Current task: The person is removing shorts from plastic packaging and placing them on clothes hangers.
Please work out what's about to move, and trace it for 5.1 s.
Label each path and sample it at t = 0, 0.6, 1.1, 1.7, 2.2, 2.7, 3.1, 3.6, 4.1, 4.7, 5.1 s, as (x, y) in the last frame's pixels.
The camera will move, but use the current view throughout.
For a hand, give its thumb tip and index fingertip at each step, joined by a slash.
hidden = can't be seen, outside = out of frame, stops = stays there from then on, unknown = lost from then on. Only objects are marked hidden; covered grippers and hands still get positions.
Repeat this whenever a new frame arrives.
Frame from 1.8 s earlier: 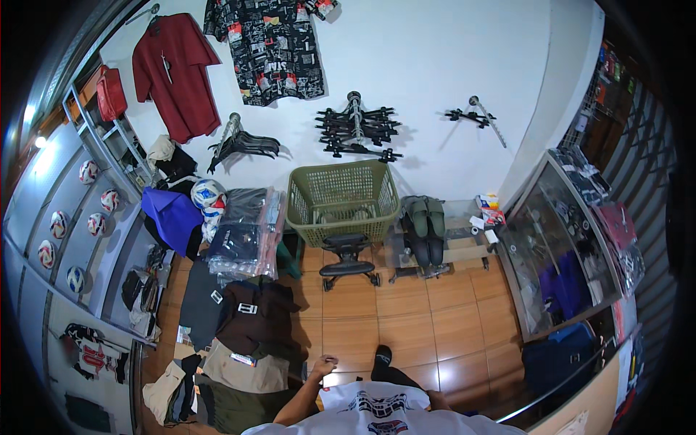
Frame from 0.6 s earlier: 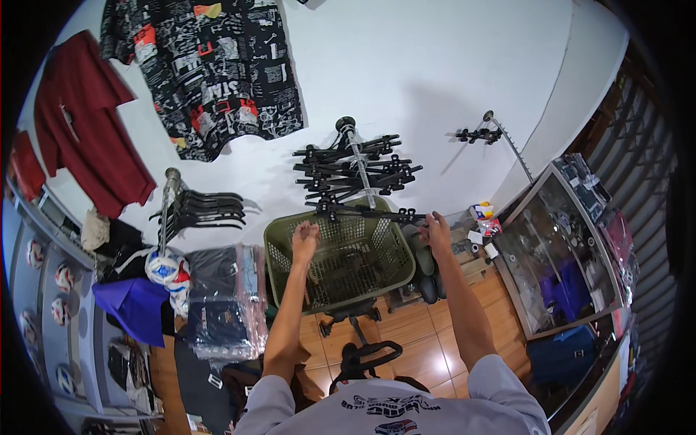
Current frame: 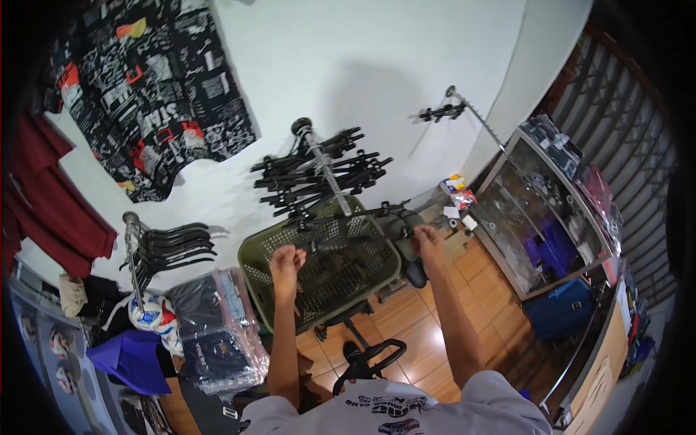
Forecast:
black clip hanger: (350, 221) (476, 381) outside outside (582, 412) (601, 380) (605, 361) stops
left hand: (289, 249)/(292, 251) (453, 355)/(448, 351) (515, 416)/(518, 409) (563, 401)/(564, 395) (577, 385)/(577, 379) (591, 364)/(590, 357) (595, 350)/(594, 335) (593, 351)/(595, 336) (593, 352)/(589, 344) stops
right hand: (416, 230)/(415, 230) (493, 396)/(490, 396) outside outside outside (598, 397)/(598, 398) (605, 377)/(604, 378) (606, 353)/(610, 346) (603, 344)/(604, 340) stops

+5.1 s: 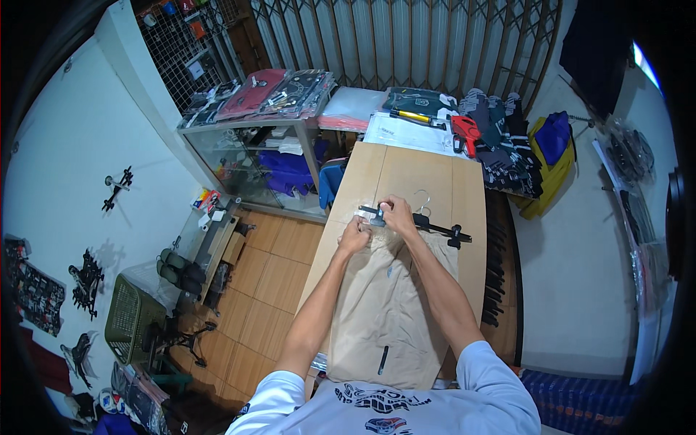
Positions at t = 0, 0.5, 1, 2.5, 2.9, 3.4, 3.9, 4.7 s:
black clip hanger: (419, 223) (418, 223) (415, 224) (406, 223) (405, 219) (408, 219) (411, 240) (428, 345)
beige shorts: (389, 309) (388, 310) (387, 310) (396, 308) (404, 306) (406, 306) (406, 322) (385, 384)
left hand: (368, 230)/(367, 224) (376, 234)/(366, 221) (375, 236)/(364, 224) (449, 221)/(444, 207) (459, 206)/(441, 215) (460, 199)/(443, 211) (469, 224)/(455, 230) (357, 322)/(362, 315)
right hand: (384, 204)/(383, 203) (384, 207)/(382, 205) (380, 211)/(379, 208) (437, 241)/(448, 241) (437, 244)/(446, 242) (445, 244)/(446, 241) (457, 252)/(458, 247) (466, 390)/(471, 380)

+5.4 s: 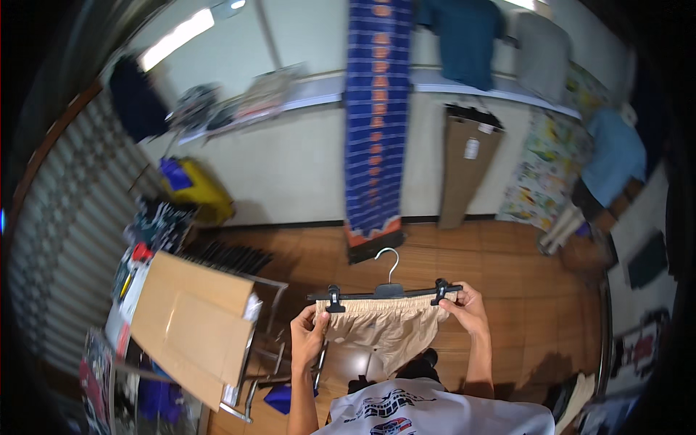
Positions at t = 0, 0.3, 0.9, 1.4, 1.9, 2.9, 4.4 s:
black clip hanger: (388, 291) (461, 298) (534, 312) (570, 307) (591, 297) (618, 286) (634, 286)
beige shorts: (386, 330) (459, 318) (534, 314) (564, 301) (589, 293) (617, 281) (623, 286)
left hand: (326, 313)/(327, 309) (438, 289)/(439, 286) (548, 269)/(550, 270) (593, 254)/(593, 257) (612, 252)/(611, 254) (636, 245)/(633, 245) (602, 272)/(598, 275)
right hand: (439, 303)/(445, 289) (514, 316)/(520, 308) (574, 334)/(579, 333) (599, 321)/(601, 325) (620, 307)/(621, 311) (641, 289)/(643, 293) (607, 314)/(606, 314)

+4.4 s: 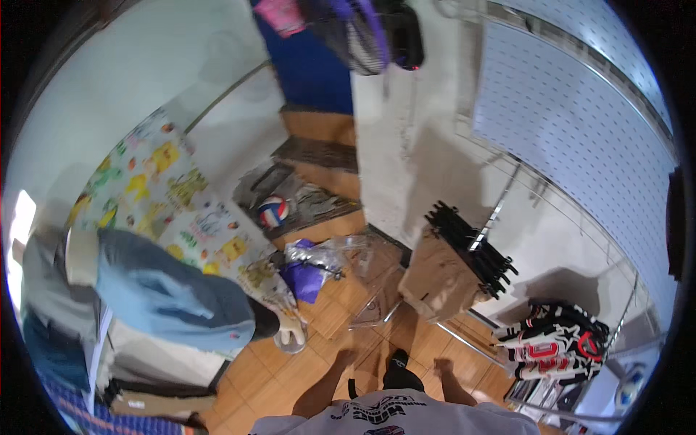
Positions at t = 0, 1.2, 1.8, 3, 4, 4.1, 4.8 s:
left hand: (357, 348)/(357, 351) outside outside outside outside outside unknown
right hand: (430, 358)/(431, 357) (291, 404)/(293, 402) outside outside outside outside unknown

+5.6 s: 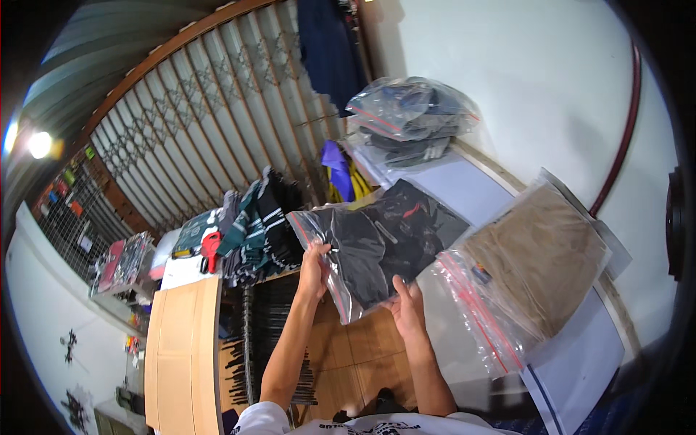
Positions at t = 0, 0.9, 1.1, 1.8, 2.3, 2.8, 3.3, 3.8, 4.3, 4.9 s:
black shorts in clear plastic bag: (378, 246) outside outside (170, 414) (172, 397) (176, 394) (174, 387) (162, 390) stops
left hand: (324, 246)/(330, 239) outside outside outside/(174, 434) (178, 422)/(180, 418) (184, 427)/(187, 417) (184, 418)/(187, 407) (178, 427)/(169, 411) (196, 430)/(196, 421) (201, 425)/(202, 418)
right hand: (393, 283)/(394, 274) outside/(219, 428) outside/(222, 433) (211, 416)/(208, 399) (212, 408)/(221, 395) (220, 426)/(228, 414) (213, 416)/(222, 407) (215, 429)/(217, 428) (219, 427)/(219, 426) (218, 425)/(220, 424)

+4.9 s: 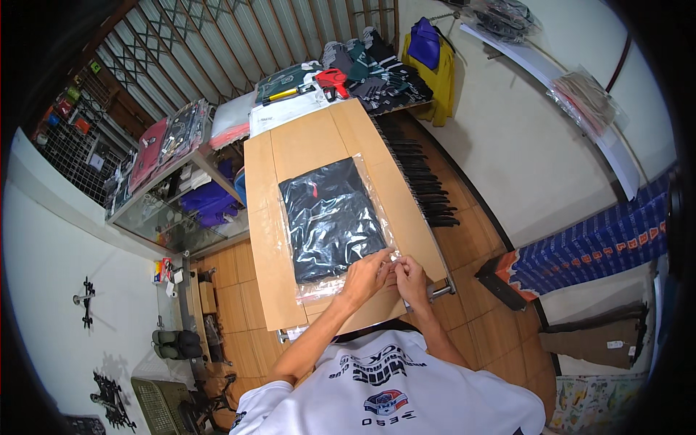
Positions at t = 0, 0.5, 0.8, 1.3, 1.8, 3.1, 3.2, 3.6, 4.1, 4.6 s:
left hand: (388, 265)/(390, 250) (386, 266)/(384, 244) (388, 265)/(385, 245) (386, 261)/(379, 250) (379, 267)/(375, 254) (338, 282)/(330, 276) (337, 288)/(329, 283) (293, 264)/(287, 263) (296, 259)/(292, 258) (332, 277)/(325, 273)
right hand: (396, 262)/(394, 263) (395, 264)/(395, 264) (396, 264)/(394, 265) (392, 264)/(392, 264) (389, 268)/(394, 268) (382, 275)/(397, 259) (381, 276)/(397, 259) (383, 277)/(397, 261) (385, 274)/(395, 272) (371, 279)/(377, 282)

